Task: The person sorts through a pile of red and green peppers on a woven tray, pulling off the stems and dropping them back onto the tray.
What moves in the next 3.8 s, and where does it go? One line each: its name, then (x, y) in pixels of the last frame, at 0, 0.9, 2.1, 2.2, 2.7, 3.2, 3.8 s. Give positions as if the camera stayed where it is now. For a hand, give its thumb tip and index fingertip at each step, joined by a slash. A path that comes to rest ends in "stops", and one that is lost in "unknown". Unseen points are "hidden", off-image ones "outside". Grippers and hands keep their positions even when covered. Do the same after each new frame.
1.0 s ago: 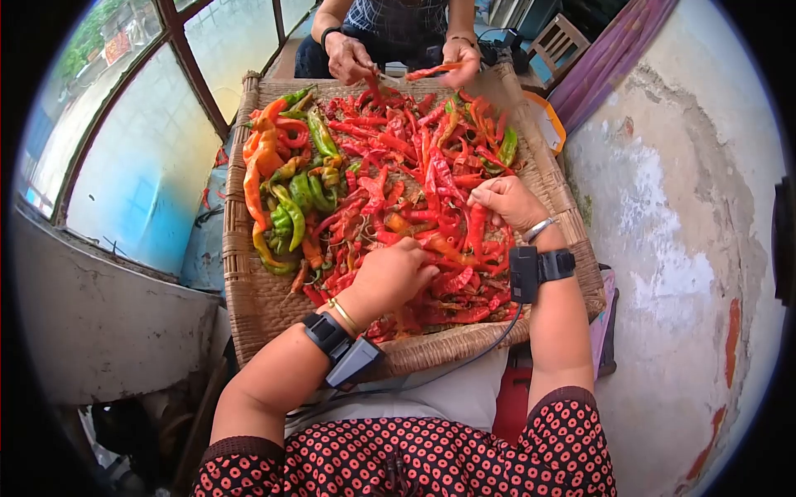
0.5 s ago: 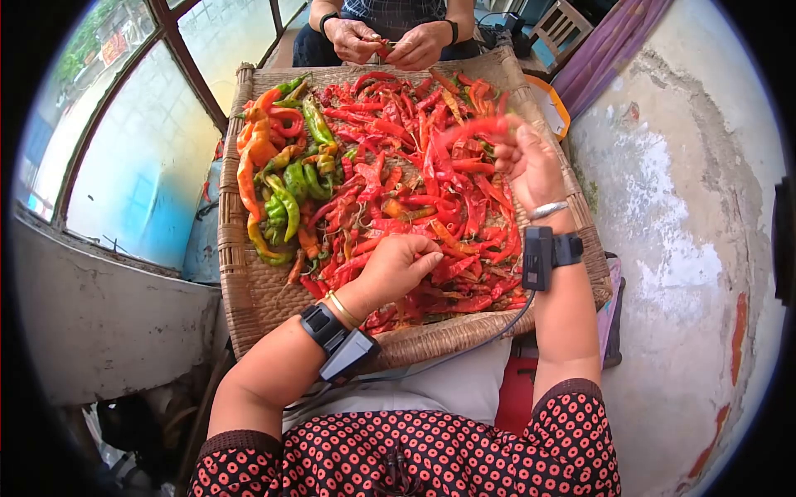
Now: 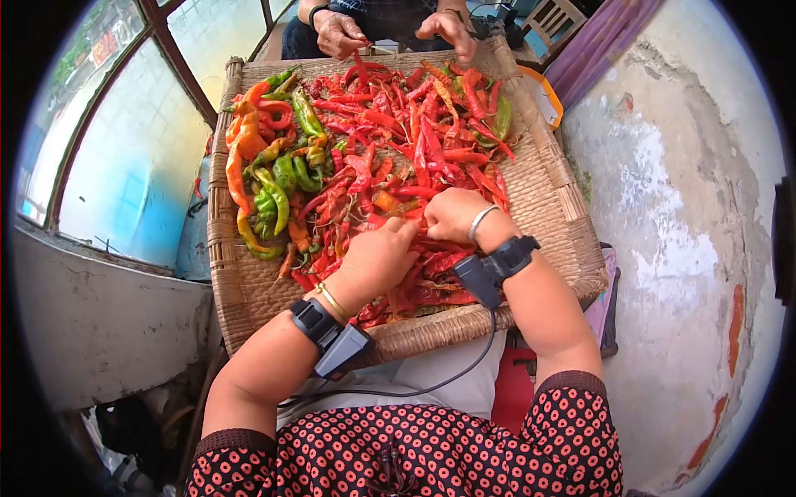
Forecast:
slender red chili pepper: (417, 193) (417, 193) (420, 193) (415, 192) (453, 147) hidden hidden
small red chili pepper: hidden hidden hidden hidden hidden (427, 183) (455, 144)
left hand: (413, 256)/(414, 227) (412, 255)/(404, 248) (383, 210)/(392, 198) (384, 214)/(397, 200) (383, 223)/(393, 214) (380, 228)/(382, 217) (385, 224)/(386, 215)
right hand: (433, 231)/(440, 225) (462, 211)/(462, 212) (436, 185)/(436, 171) (424, 195)/(423, 179) (454, 175)/(456, 177) (438, 183)/(432, 164) (463, 159)/(460, 157)

